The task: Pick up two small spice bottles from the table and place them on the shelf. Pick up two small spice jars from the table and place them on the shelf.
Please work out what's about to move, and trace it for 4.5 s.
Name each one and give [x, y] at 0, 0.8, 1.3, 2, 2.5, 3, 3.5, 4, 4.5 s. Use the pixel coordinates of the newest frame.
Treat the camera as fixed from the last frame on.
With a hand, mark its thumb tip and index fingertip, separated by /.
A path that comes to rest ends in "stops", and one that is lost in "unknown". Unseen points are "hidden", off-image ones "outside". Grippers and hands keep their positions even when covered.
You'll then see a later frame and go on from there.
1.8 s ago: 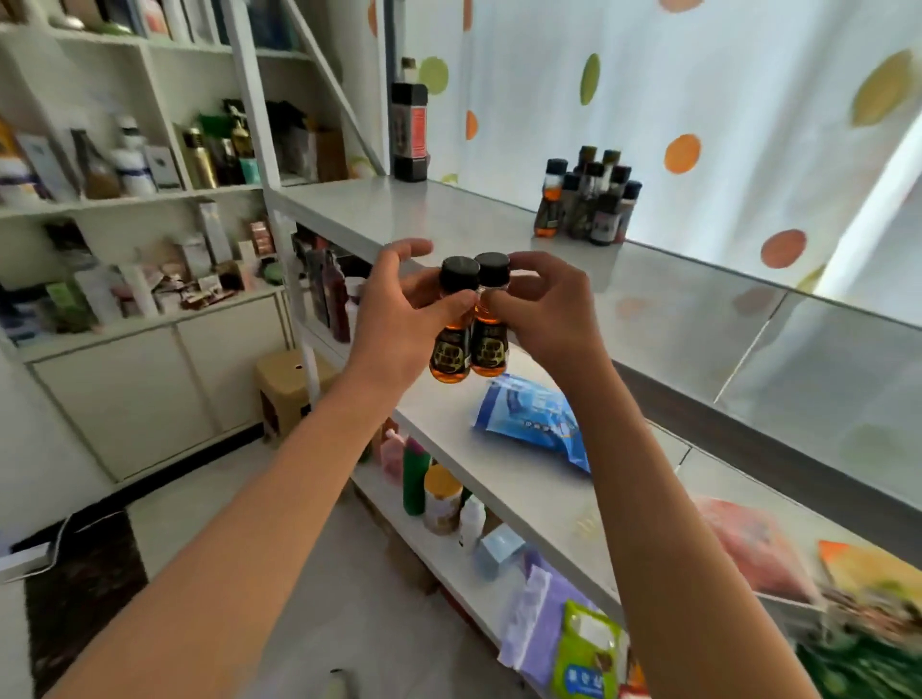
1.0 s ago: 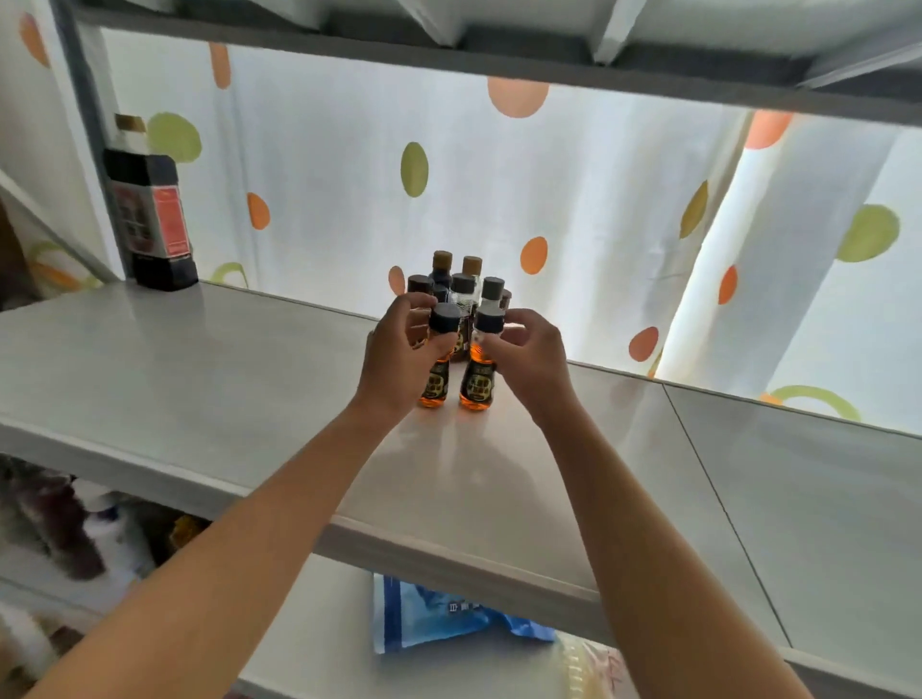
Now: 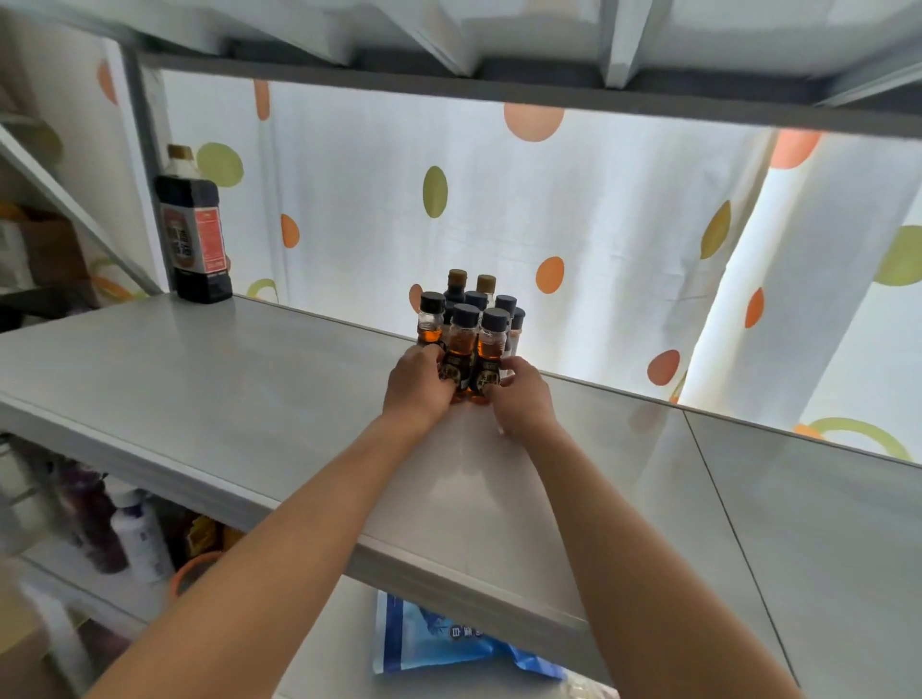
small amber oil bottle with black cap: [460, 350] [452, 343] [457, 337] [444, 335] stops
left hand: [452, 380]/[444, 361] [449, 364]/[438, 354] [455, 381]/[454, 372] [474, 532]/[474, 526] outside unknown
right hand: [486, 388]/[490, 361] [486, 372]/[498, 355] [488, 398]/[499, 376] [520, 536]/[513, 514] outside unknown

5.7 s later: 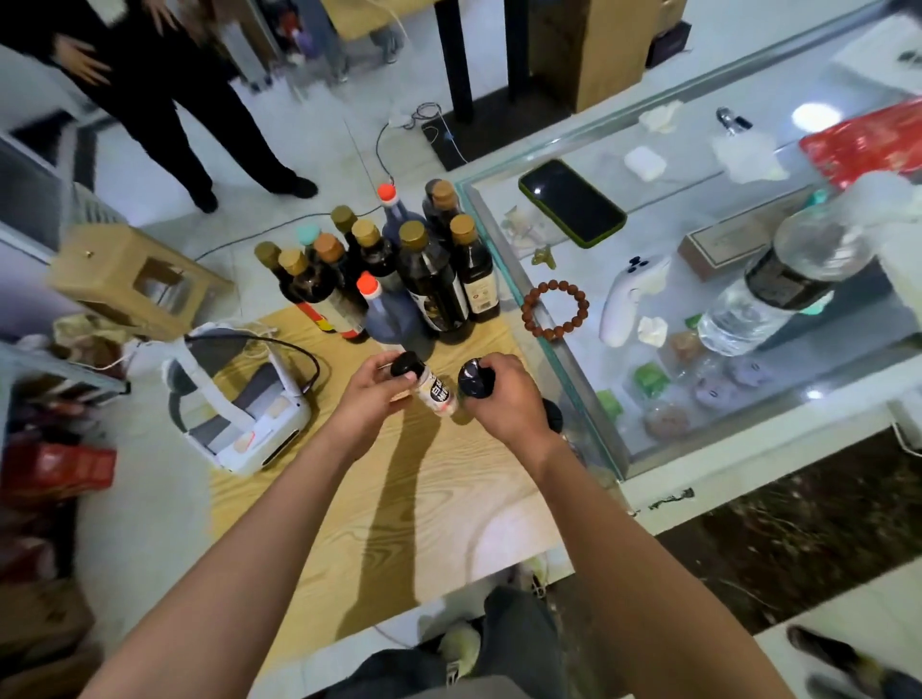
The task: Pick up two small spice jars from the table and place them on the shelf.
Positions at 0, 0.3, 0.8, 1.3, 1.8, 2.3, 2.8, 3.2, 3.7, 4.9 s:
white pepper shaker with black cap: [426, 385] [411, 392] [414, 560] hidden hidden hidden hidden hidden hidden hidden
green spice jar with black lid: [477, 383] [464, 393] [491, 613] hidden hidden hidden hidden hidden hidden hidden
left hand: [413, 377]/[405, 357] [385, 360]/[389, 342] [443, 503]/[449, 465] unknown
right hand: [462, 401]/[475, 367] [448, 418]/[462, 373] [469, 610]/[511, 563] unknown

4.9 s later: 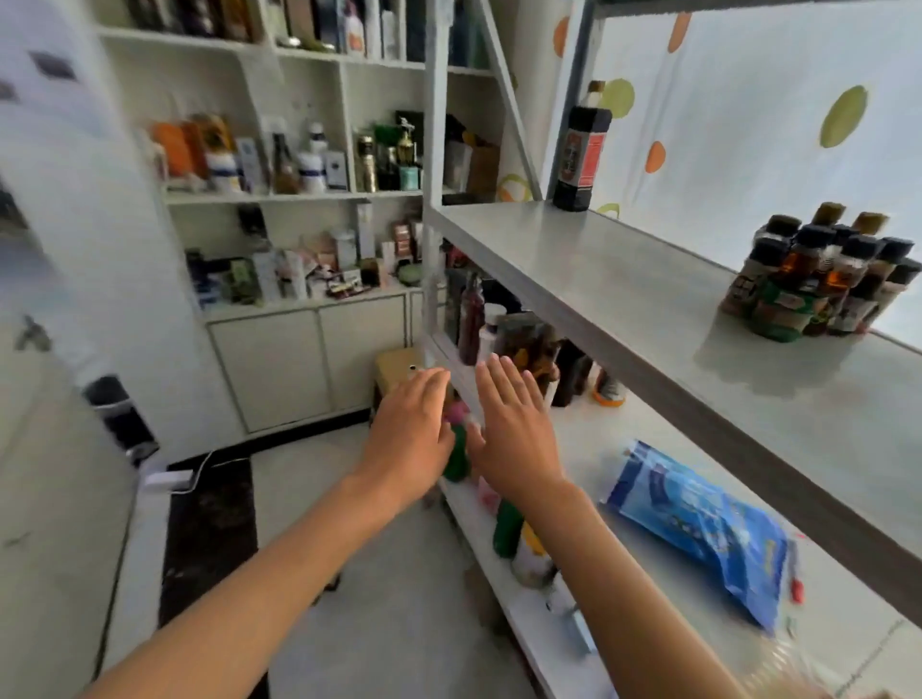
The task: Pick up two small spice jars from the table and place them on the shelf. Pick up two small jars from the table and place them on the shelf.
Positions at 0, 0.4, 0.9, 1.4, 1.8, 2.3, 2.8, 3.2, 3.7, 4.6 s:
red spice jar with black lid: outside outside outside outside outside outside outside [64, 517] [501, 328] [702, 284]
small jar with blue lid: outside outside outside outside outside outside outside [132, 516] [568, 346] [748, 307]
left hand: [449, 419]/[444, 363] [146, 555]/[121, 489] outside outside outside outside outside [123, 502]/[78, 437] [526, 319]/[492, 260] [725, 291]/[709, 253]
right hand: [468, 415]/[480, 349] [180, 537]/[179, 456] outside outside outside outside outside [157, 505]/[190, 456] [556, 335]/[588, 306] [735, 299]/[778, 287]

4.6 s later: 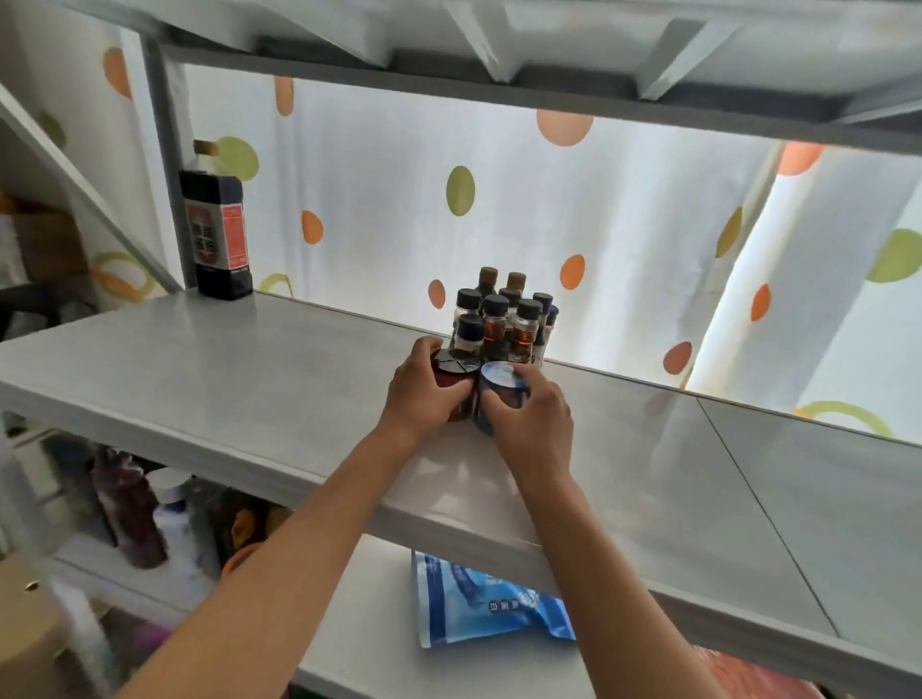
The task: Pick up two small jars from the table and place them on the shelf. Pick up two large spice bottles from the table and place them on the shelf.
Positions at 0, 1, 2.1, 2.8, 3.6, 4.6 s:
left hand: [474, 381]/[440, 341] [385, 513]/[357, 429] unknown
right hand: [489, 390]/[512, 364] [417, 502]/[435, 419] unknown

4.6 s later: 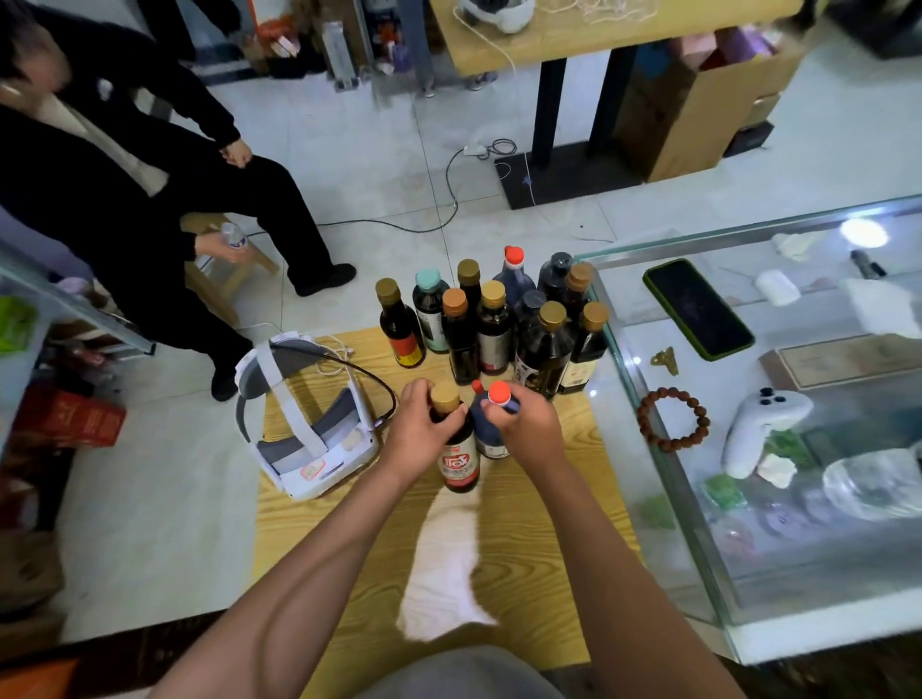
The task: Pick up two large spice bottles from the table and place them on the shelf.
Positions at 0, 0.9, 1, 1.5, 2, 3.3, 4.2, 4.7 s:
soy sauce bottle with gold cap and red-white label: [454, 440] [486, 576] [520, 631] hidden hidden hidden hidden hidden
dark vinegar jug with red cap and handle: [493, 421] [536, 645] outside hidden hidden hidden hidden hidden
left hand: [466, 406]/[443, 401] [523, 575]/[497, 539] [566, 673]/[542, 600] unknown
right hand: [485, 404]/[486, 407] [553, 589]/[561, 661] [603, 681]/outside unknown

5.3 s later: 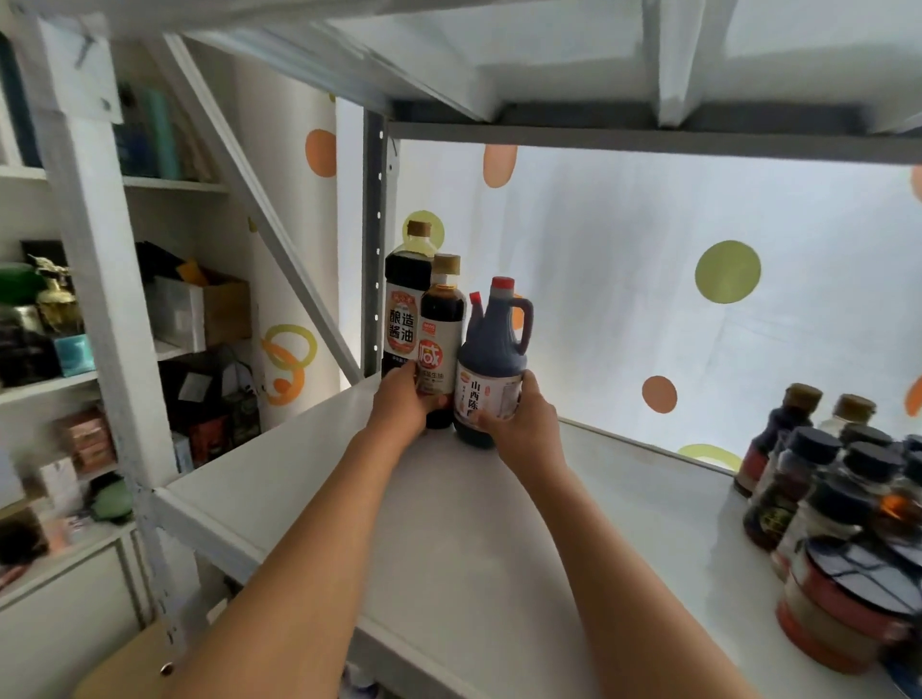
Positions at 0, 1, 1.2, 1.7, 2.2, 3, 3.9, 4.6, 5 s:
soy sauce bottle with gold cap and red-white label: [439, 343] [454, 327] [456, 328] [456, 328] [456, 328] hidden hidden hidden hidden
dark vinegar jug with red cap and handle: [491, 366] [501, 345] [505, 344] [505, 344] [505, 344] hidden hidden hidden hidden
left hand: [449, 398]/[434, 369] [459, 393]/[434, 388] [452, 422]/[432, 402] [329, 549]/[305, 481] outside unknown
right hand: [473, 413]/[506, 374] [483, 401]/[511, 384] [484, 423]/[511, 389] [386, 554]/[415, 472] outside unknown

